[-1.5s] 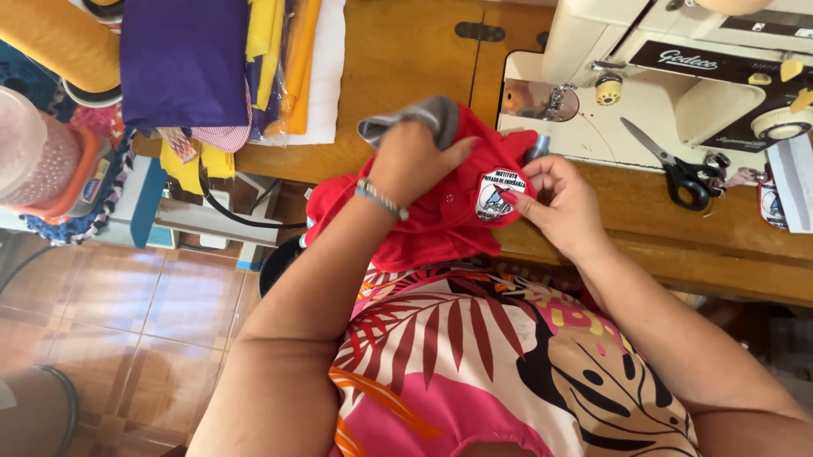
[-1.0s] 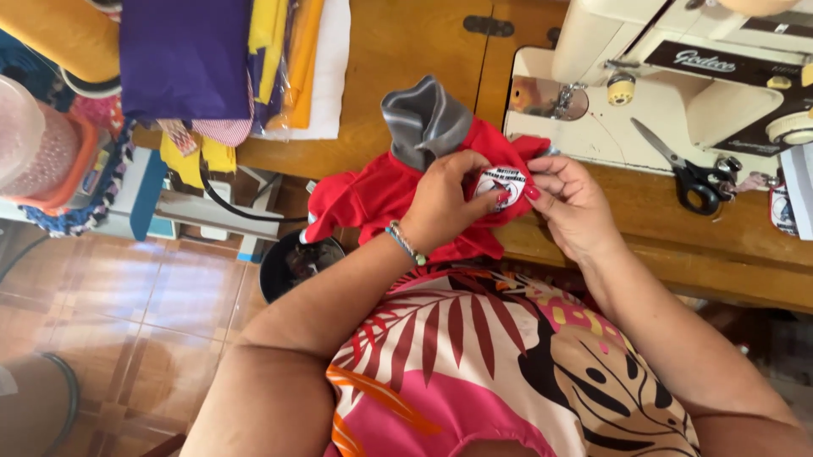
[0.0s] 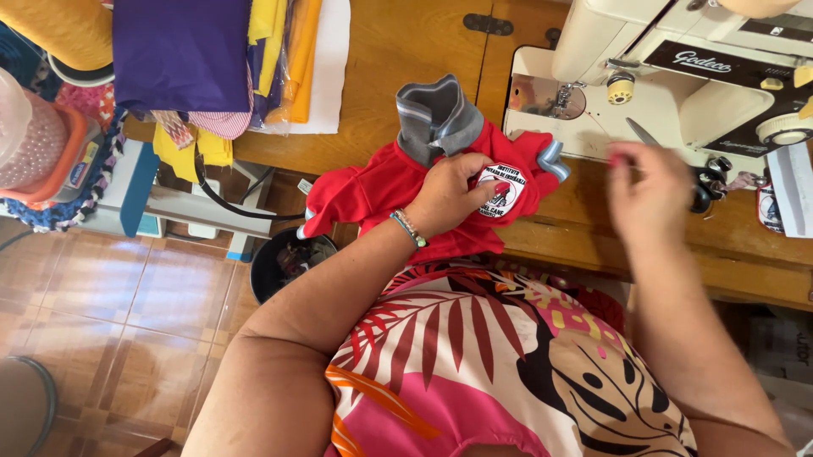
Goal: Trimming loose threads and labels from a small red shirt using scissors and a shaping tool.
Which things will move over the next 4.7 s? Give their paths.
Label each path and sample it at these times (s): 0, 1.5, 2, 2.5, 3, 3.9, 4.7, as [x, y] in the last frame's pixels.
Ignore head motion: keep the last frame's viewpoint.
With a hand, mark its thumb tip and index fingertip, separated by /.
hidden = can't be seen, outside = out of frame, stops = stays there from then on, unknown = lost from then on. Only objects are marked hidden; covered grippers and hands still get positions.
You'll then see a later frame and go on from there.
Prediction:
black-handled scissors: [673, 163] [529, 248] [540, 245] stops
right hand: [617, 161]/[612, 147] [539, 233]/[531, 201] [528, 233]/[519, 193] [528, 233]/[517, 195] [527, 233]/[513, 196] stops

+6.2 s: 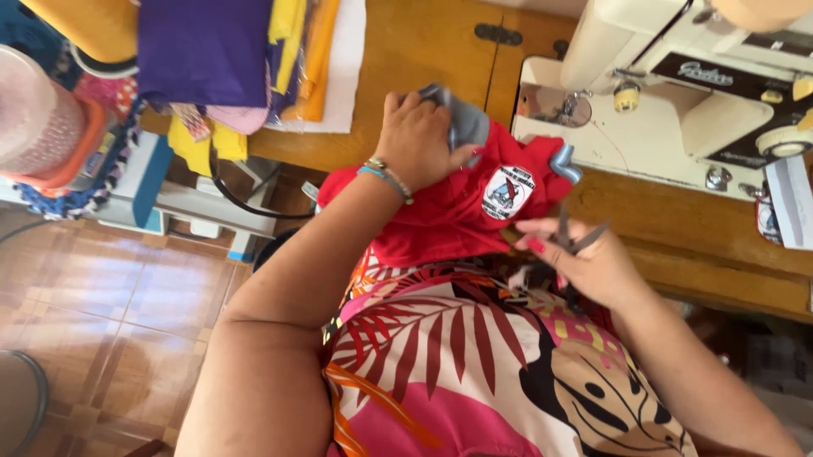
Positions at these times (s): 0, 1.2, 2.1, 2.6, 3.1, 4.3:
small red shirt with grey collar and white label: [451, 197] [501, 259] [501, 275] [509, 274] [500, 263] [513, 260]
black-handled scissors: [567, 256] [598, 252] [569, 272] [571, 247] [601, 302] [585, 288]
left hand: [476, 149]/[445, 129] [515, 225]/[568, 151] [510, 267]/[521, 246] [507, 322]/[504, 297] [500, 249]/[499, 254] [499, 294]/[493, 275]
right hand: [533, 243]/[524, 224] [557, 238]/[561, 242] [538, 237]/[532, 232] [531, 236]/[542, 227] [580, 270]/[566, 255] [554, 249]/[565, 256]

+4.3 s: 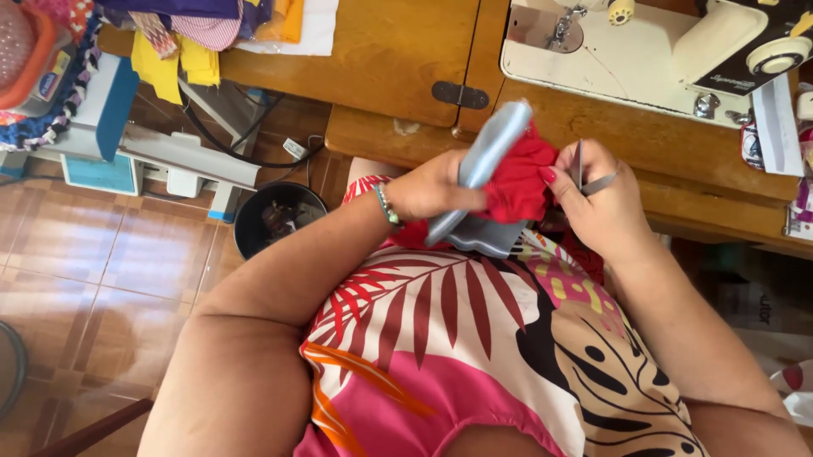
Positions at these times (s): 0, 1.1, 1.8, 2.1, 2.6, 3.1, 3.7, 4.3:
black-handled scissors: [579, 193] [635, 102] stops
left hand: [492, 212]/[486, 196] [491, 205]/[498, 197] [502, 209]/[491, 205] [501, 199]/[492, 199] [503, 199]/[509, 194] [493, 187]/[499, 177] [518, 200]/[506, 196] [513, 201]/[505, 197]
right hand: [548, 168]/[558, 175] [571, 134]/[570, 135] [530, 177]/[539, 192] [557, 175]/[563, 195] [529, 217]/[516, 217] [629, 251]/[628, 232] [516, 211]/[523, 195] [516, 208]/[523, 202]

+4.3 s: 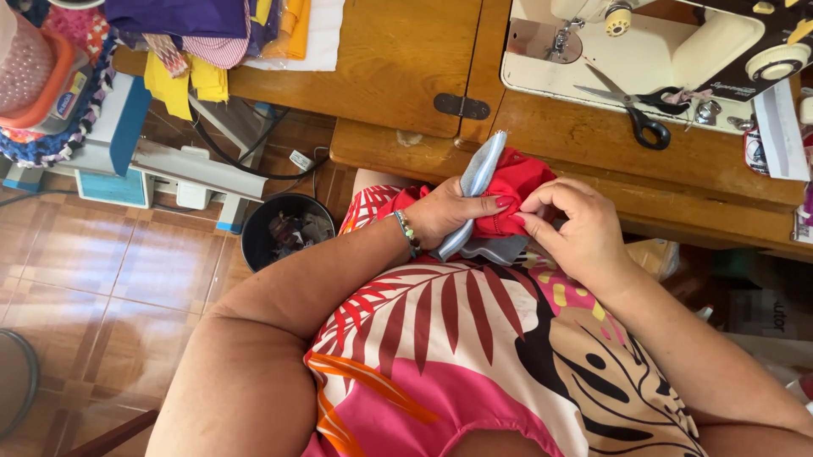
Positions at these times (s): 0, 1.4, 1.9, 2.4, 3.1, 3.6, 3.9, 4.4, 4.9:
left hand: [515, 207]/[507, 204] [517, 204]/[510, 200] [510, 201]/[510, 197] [509, 201]/[492, 206] [520, 201]/[515, 198] [508, 195]/[504, 195] [500, 192]/[500, 189] [518, 194]/[507, 176] [507, 187]/[491, 202]
right hand: [518, 214]/[524, 209] [529, 209]/[530, 206] [563, 208]/[562, 213] [565, 239]/[560, 235] [544, 207]/[549, 146] [514, 238]/[518, 202] [512, 242]/[513, 220] [520, 231]/[517, 190] [526, 214]/[526, 177]

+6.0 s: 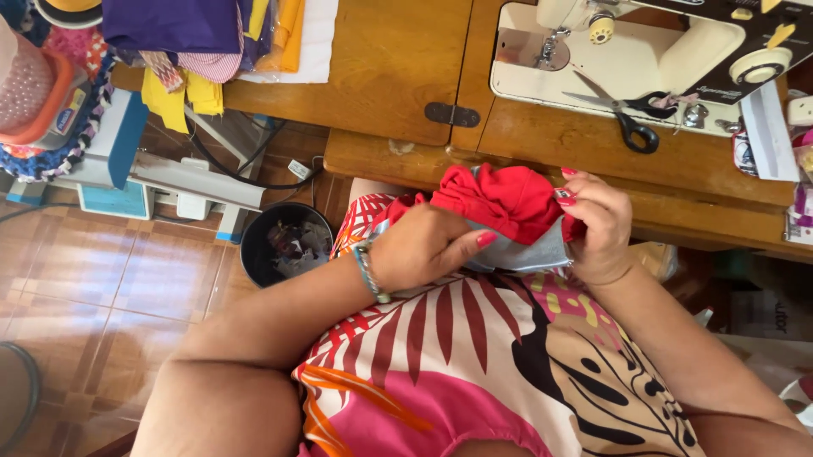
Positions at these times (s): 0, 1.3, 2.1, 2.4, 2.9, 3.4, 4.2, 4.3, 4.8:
small red shirt with grey collar and white label: [506, 213] [502, 193] [529, 169] [535, 167] [527, 172] [528, 169] [526, 168] [524, 170] [520, 175]
black-handled scissors: [617, 107] [617, 107] [617, 107] [617, 107] [617, 107] [617, 107] [653, 162] [671, 174] [666, 207]
left hand: [489, 255]/[462, 272] [531, 187]/[522, 171] [591, 155]/[546, 161] [601, 150]/[556, 160] [585, 160]/[545, 174] [566, 168]/[554, 181] [570, 164]/[558, 179] [568, 166]/[560, 177] [551, 193]/[562, 179]
right hand: [553, 201]/[563, 198] [547, 196]/[556, 196] [593, 161]/[590, 167] [596, 161]/[592, 167] [603, 161]/[601, 166] [653, 143]/[643, 117] [660, 189]/[669, 161] [660, 215]/[666, 187] [697, 245]/[701, 198]

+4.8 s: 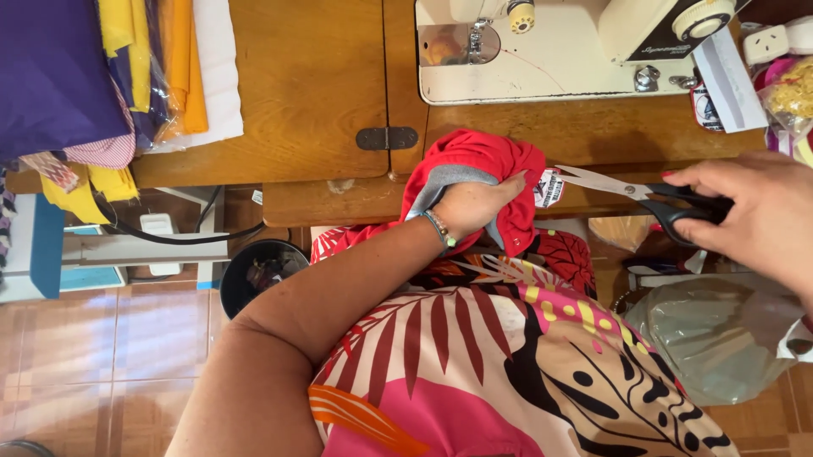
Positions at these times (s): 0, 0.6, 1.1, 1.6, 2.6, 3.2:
black-handled scissors: [638, 192] [634, 176] [636, 174] [635, 172] [639, 144] [591, 141]
left hand: [515, 197]/[525, 175] [529, 175]/[520, 177] [532, 177]/[516, 174] [532, 179]/[515, 180] [528, 175]/[519, 196] [524, 166]/[529, 171]
right hand: [678, 226]/[672, 175] [681, 201]/[668, 150] [688, 196]/[672, 146] [686, 194]/[669, 144] [614, 188]/[652, 140] [563, 179]/[585, 150]

